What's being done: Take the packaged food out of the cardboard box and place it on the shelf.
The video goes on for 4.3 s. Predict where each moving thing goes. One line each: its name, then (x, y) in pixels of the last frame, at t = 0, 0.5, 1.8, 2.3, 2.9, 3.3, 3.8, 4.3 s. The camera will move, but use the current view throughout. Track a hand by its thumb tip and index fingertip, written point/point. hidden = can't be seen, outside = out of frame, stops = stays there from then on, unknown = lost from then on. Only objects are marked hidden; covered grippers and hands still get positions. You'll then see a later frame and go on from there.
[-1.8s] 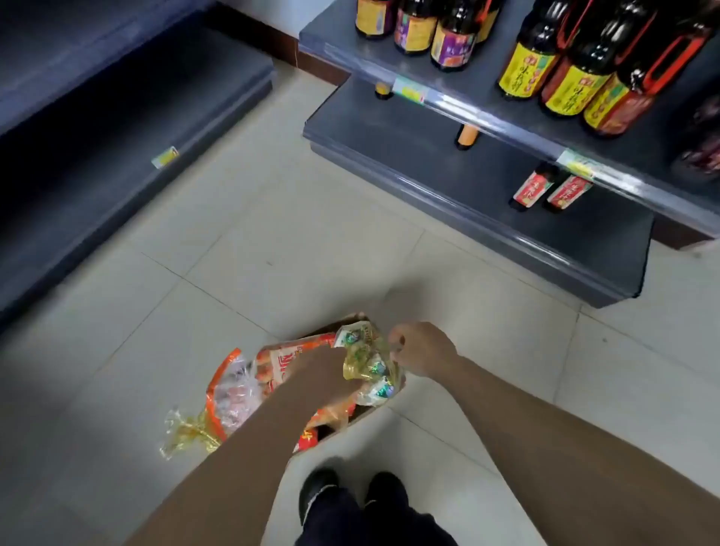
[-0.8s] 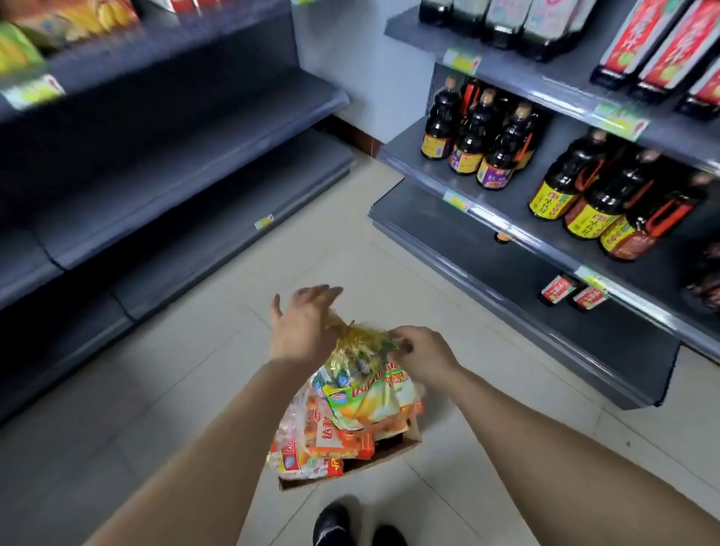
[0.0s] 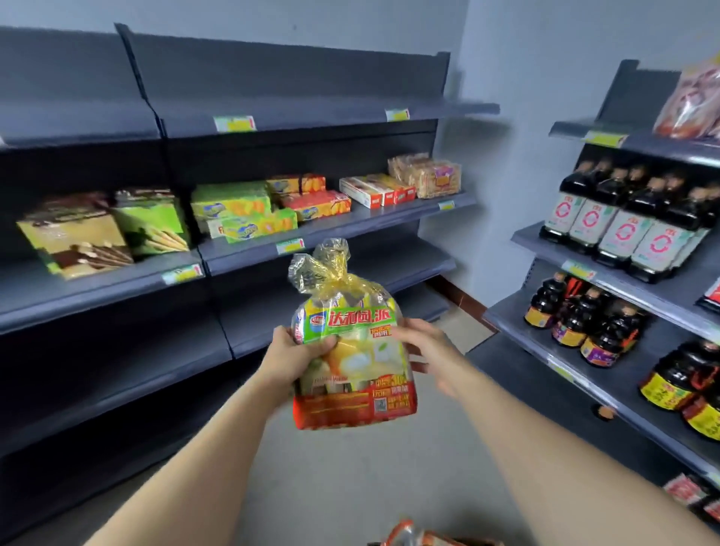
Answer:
green and red snack cake bag with gold tie: (351, 355) (259, 230) (341, 49) (368, 51) (372, 64) stops
left hand: (340, 340)/(309, 336) (241, 257)/(240, 212) (325, 62)/(320, 51) (355, 65)/(348, 53) (362, 76)/(360, 66) (362, 79)/(360, 65) (359, 83)/(346, 77) (365, 82)/(360, 83)
right hand: (388, 330)/(388, 326) (298, 241)/(312, 235) (366, 64)/(371, 59) (391, 63)/(391, 55) (389, 77)/(386, 71) (384, 81)/(387, 74) (389, 83)/(393, 74) (399, 86)/(399, 81)

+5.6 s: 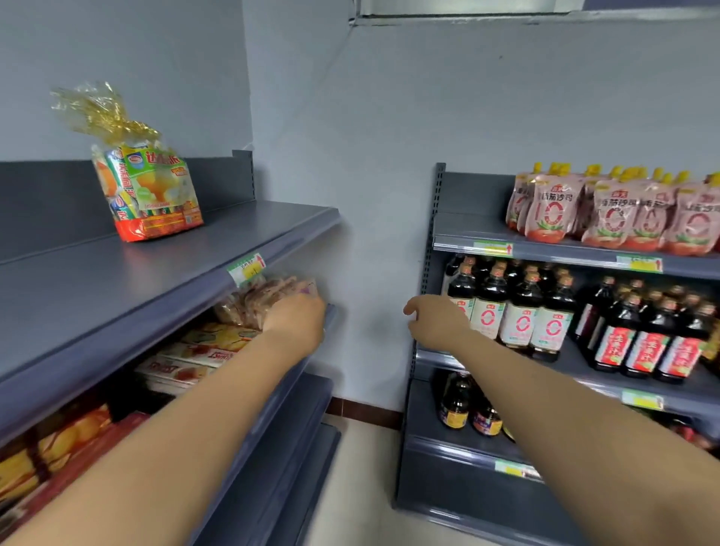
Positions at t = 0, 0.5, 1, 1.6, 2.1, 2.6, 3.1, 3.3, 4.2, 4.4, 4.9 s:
left hand: (309, 317)/(312, 304) (347, 448)/(349, 443) outside outside outside outside outside outside outside outside outside
right hand: (416, 319)/(405, 306) (508, 454)/(489, 433) outside outside outside outside outside outside outside outside outside

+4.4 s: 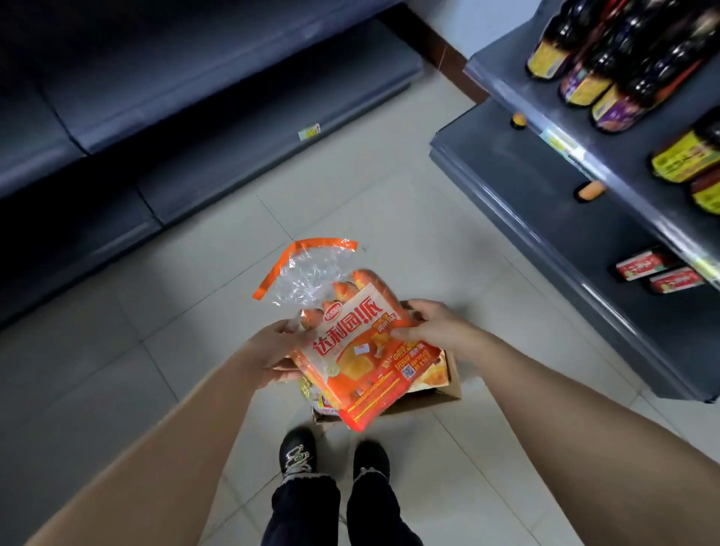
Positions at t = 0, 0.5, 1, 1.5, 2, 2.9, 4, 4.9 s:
orange snack cake bag with clear top: (360, 347) (242, 219) outside outside hidden hidden outside hidden
left hand: (318, 336)/(314, 334) (191, 251)/(177, 240) outside unknown
right hand: (386, 332)/(392, 311) (284, 200)/(307, 195) outside outside unknown

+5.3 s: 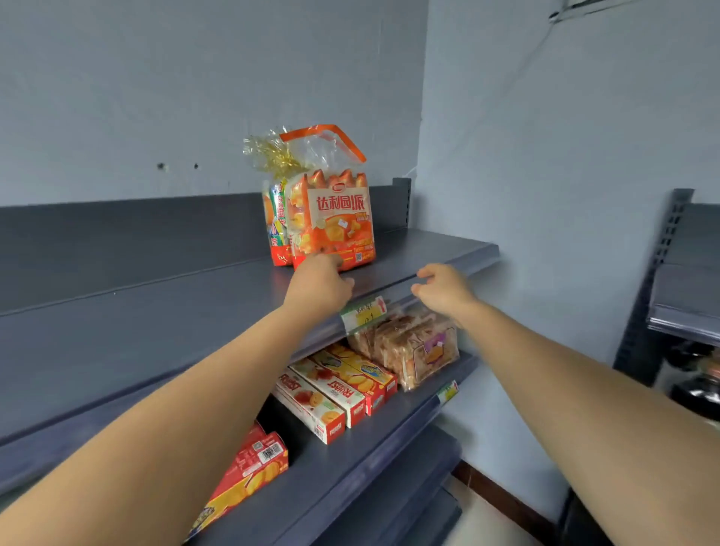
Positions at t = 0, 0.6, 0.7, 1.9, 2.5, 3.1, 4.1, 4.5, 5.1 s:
left hand: (347, 275)/(342, 265) (415, 456)/(408, 441) (432, 503)/(419, 479) unknown
right hand: (414, 285)/(419, 272) (570, 481)/(565, 446) (607, 533)/(597, 489) unknown

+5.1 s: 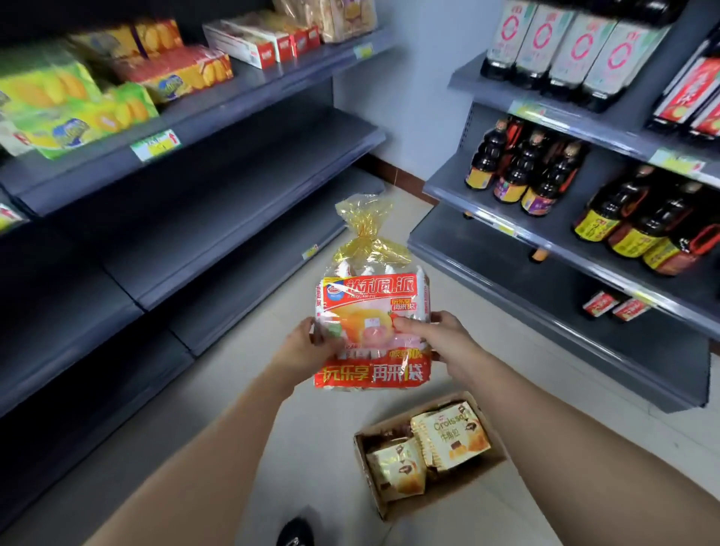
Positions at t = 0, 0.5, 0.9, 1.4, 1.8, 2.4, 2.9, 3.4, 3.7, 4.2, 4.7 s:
pink and red snack cake bag with gold tie: (371, 323) (249, 171) outside outside outside outside outside outside outside outside outside
left hand: (344, 336)/(322, 324) (215, 189)/(204, 183) (132, 6)/(119, 18) outside outside outside outside outside outside outside outside
right hand: (394, 322)/(414, 318) (289, 178)/(301, 178) (220, 22)/(248, 18) outside outside outside outside outside outside outside outside

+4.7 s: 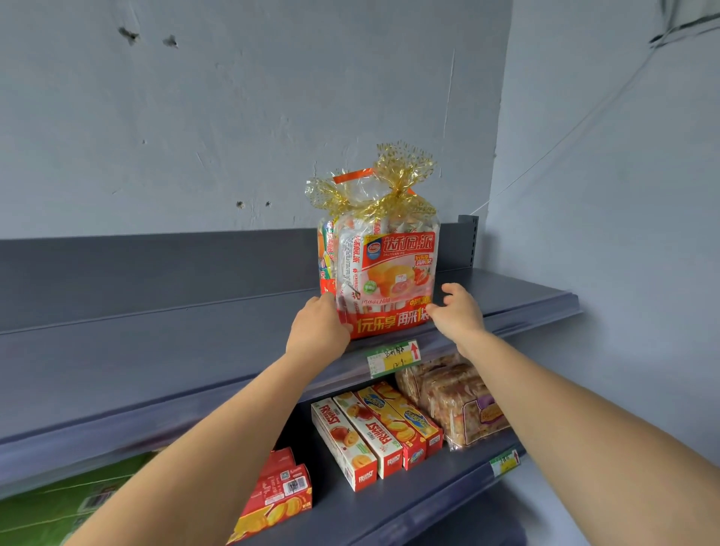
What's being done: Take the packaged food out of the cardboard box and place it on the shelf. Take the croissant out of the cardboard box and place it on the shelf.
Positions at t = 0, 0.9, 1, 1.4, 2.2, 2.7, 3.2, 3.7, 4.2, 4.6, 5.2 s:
pink and red snack cake bag with gold tie: (386, 274) (372, 276) (372, 276) (372, 276) hidden hidden hidden hidden hidden hidden hidden
left hand: (348, 320)/(335, 303) (363, 457)/(376, 436) (366, 506)/(379, 472) outside unknown
right hand: (427, 302)/(444, 284) (518, 515)/(522, 481) outside/(547, 532) outside unknown

